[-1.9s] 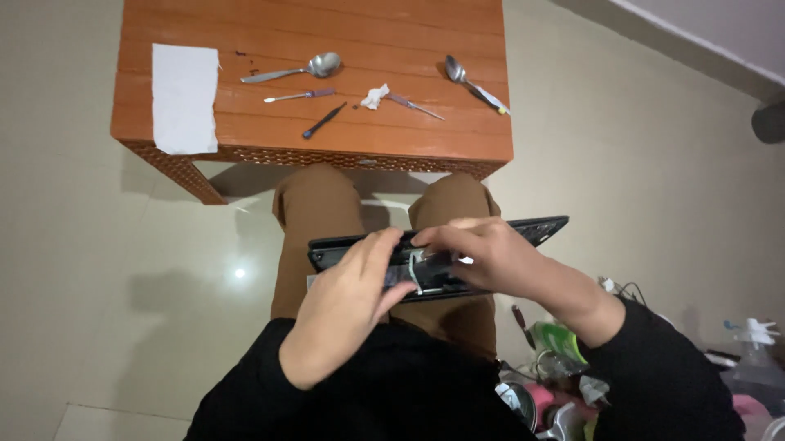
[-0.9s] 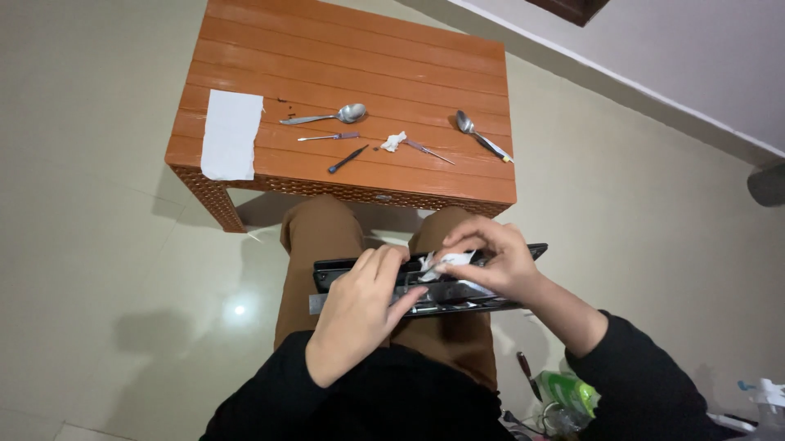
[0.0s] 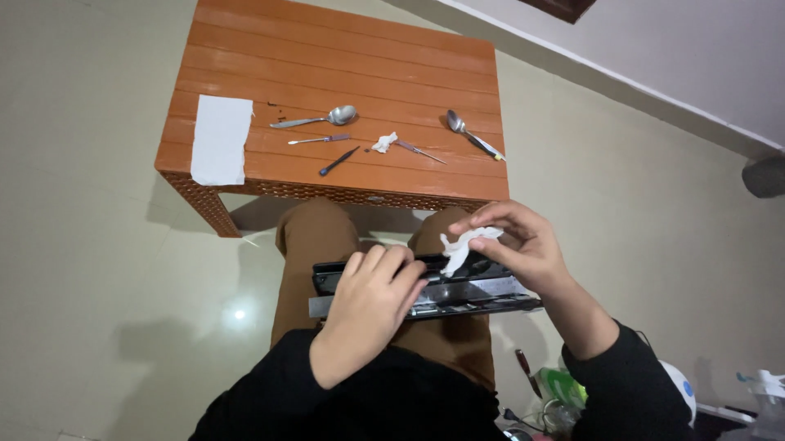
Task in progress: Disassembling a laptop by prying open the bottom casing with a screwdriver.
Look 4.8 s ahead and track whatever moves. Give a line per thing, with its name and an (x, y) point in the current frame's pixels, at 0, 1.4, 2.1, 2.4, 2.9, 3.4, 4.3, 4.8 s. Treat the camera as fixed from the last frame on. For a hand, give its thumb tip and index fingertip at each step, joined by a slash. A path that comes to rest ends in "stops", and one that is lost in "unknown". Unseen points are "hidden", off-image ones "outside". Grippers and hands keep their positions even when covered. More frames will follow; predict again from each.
crumpled white tissue: (464, 246) (438, 286) (428, 283) (432, 282) (427, 293) (412, 291) (428, 296) (602, 184)
left hand: (421, 282)/(421, 264) (418, 314)/(427, 313) (419, 316)/(428, 317) (421, 314)/(426, 316) (422, 317)/(428, 324) (422, 316)/(426, 320) (423, 341)/(407, 260) (419, 328)/(395, 237)
right hand: (476, 249)/(479, 226) (448, 291)/(444, 280) (459, 292)/(439, 281) (446, 283)/(413, 277) (437, 282)/(422, 279) (434, 290)/(409, 275) (449, 289)/(433, 296) (605, 192)/(610, 174)

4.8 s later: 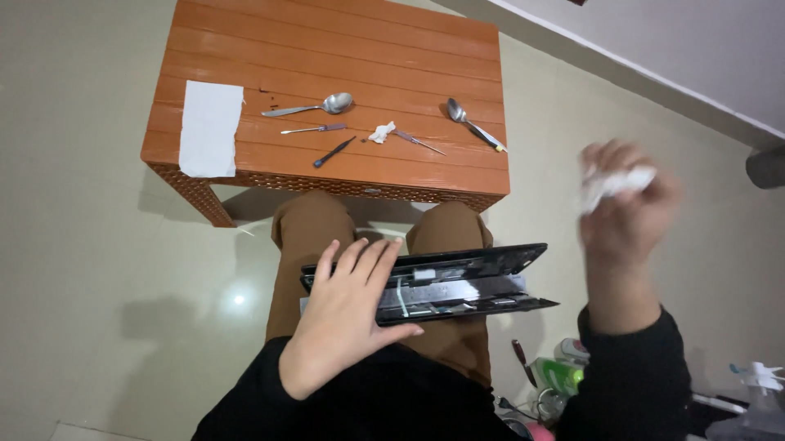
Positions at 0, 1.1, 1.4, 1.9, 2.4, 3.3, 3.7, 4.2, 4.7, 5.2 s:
black partly opened laptop: (424, 287) (438, 287) (444, 288) (433, 289) (424, 285) (430, 292) (429, 296) stops
crumpled white tissue: (612, 185) (473, 145) stops
left hand: (420, 330)/(395, 238) (441, 338)/(410, 234) (421, 304)/(416, 251) (268, 245)/(258, 238) (298, 263)/(321, 226) (241, 279)/(280, 280) (405, 305)/(407, 267) (427, 317)/(421, 246) (421, 318)/(417, 276) (430, 324)/(423, 297)
right hand: (616, 194)/(622, 176) (547, 294)/(545, 263) (545, 278)/(539, 256) (542, 287)/(534, 268) (531, 287)/(516, 277) (543, 312)/(530, 291) (540, 309)/(526, 288) (472, 297)/(476, 279) (445, 295)/(438, 282) (455, 308)/(451, 314)

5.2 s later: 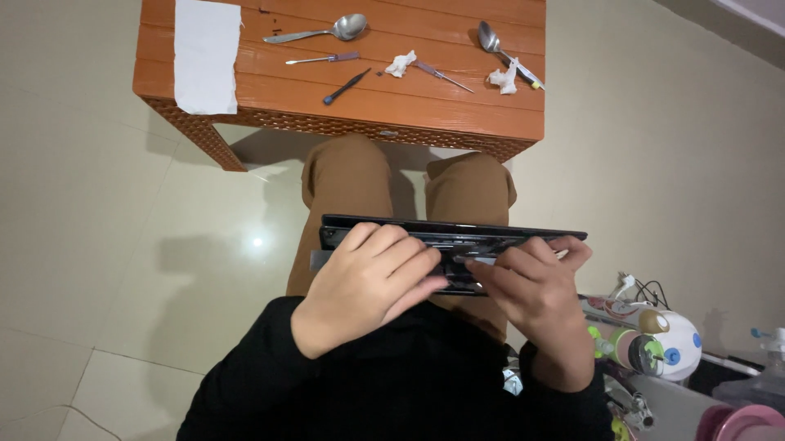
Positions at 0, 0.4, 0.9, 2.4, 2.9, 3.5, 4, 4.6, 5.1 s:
left hand: (448, 283)/(441, 254) (446, 298)/(440, 275) (443, 311)/(431, 288) (441, 287)/(439, 263) (445, 301)/(435, 259) (443, 320)/(438, 275) (445, 320)/(437, 274) (442, 313)/(439, 267) (444, 306)/(440, 264)
right hand: (474, 267)/(469, 272) (467, 262)/(470, 270) (487, 291)/(482, 269) (481, 292)/(463, 269) (466, 299)/(459, 275) (468, 316)/(461, 285) (466, 323)/(456, 292) (466, 317)/(459, 287) (465, 314)/(454, 282)

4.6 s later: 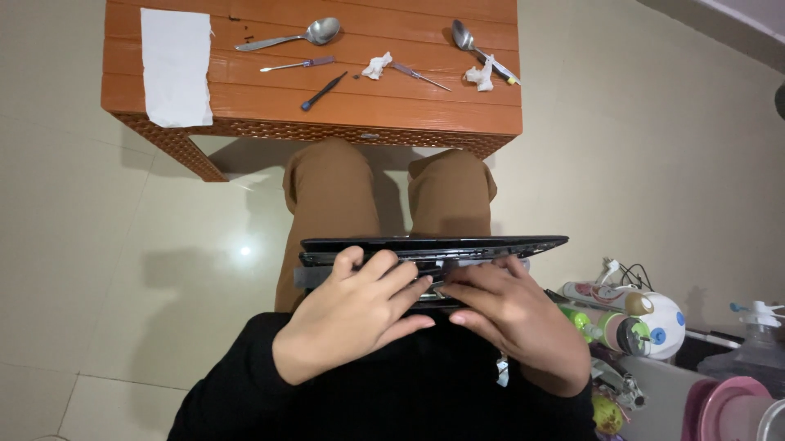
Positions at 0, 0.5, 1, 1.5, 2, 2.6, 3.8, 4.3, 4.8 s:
left hand: (427, 318)/(422, 272) (429, 311)/(423, 269) (426, 315)/(426, 270) (428, 319)/(424, 275) (425, 329)/(417, 296) (425, 326)/(416, 297) (427, 316)/(416, 273) (426, 318)/(422, 276) (426, 314)/(424, 272)
right hand: (452, 321)/(443, 290) (450, 318)/(438, 286) (447, 322)/(438, 283) (447, 342)/(440, 289) (447, 336)/(440, 293) (447, 336)/(438, 302) (450, 335)/(436, 289) (451, 333)/(437, 292) (455, 324)/(442, 282)

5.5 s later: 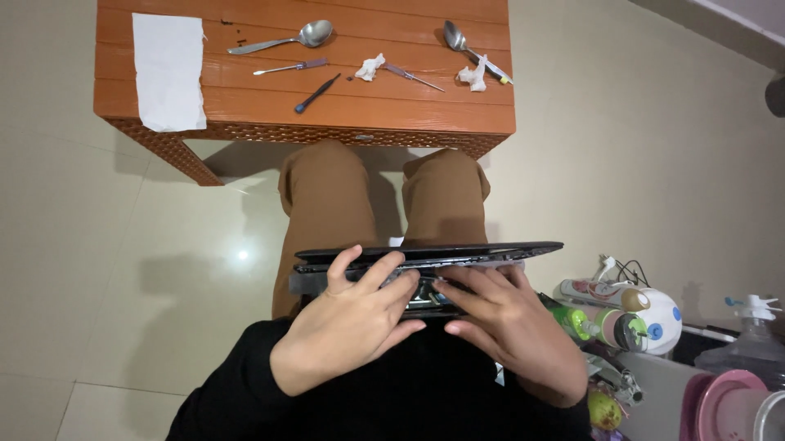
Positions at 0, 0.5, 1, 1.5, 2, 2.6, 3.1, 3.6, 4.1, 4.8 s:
left hand: (420, 321)/(401, 285) (420, 324)/(407, 289) (421, 321)/(408, 287) (423, 319)/(404, 283) (416, 293)/(415, 248) (411, 271)/(411, 244) (407, 263)/(406, 249) (411, 260)/(408, 246) (406, 262)/(410, 237) (404, 256)/(411, 237)
right hand: (447, 331)/(437, 285) (448, 335)/(436, 294) (446, 331)/(432, 293) (443, 328)/(433, 282) (438, 318)/(430, 277) (432, 313)/(426, 269) (432, 312)/(425, 268) (433, 314)/(434, 270) (431, 311)/(428, 271) (429, 311)/(426, 271)

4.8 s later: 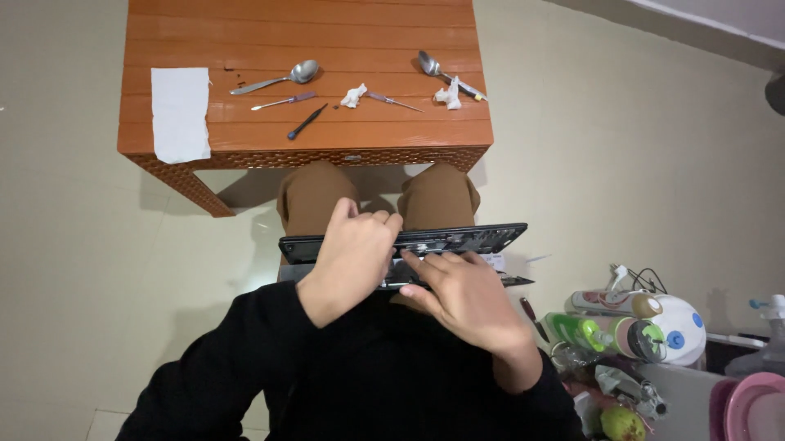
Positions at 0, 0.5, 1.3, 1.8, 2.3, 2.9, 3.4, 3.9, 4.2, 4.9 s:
black partly opened laptop: (404, 258) (400, 256) (399, 265) (378, 260) (377, 259) (395, 268) (398, 254) stops
black screwdriver with blue cap: (307, 121) (307, 121) (307, 121) (318, 104) (330, 93) (382, 201) (419, 279) (415, 272) (414, 272) (406, 266)
left hand: (387, 247)/(392, 229) (383, 246)/(387, 224) (393, 250)/(392, 244) (375, 245)/(374, 244) (360, 236)/(361, 220) (376, 248)/(381, 230) (380, 246)/(381, 221) (379, 240)/(379, 221) (376, 239)/(379, 220) (372, 233)/(378, 220)
right hand: (405, 289)/(405, 258) (429, 299)/(431, 255) (381, 101)/(379, 100) (307, 130)/(302, 125) (343, 111)/(322, 78) (428, 311)/(433, 301) (421, 301)/(424, 293) (417, 291)/(415, 284) (418, 290)/(414, 282) (410, 288)/(407, 276)

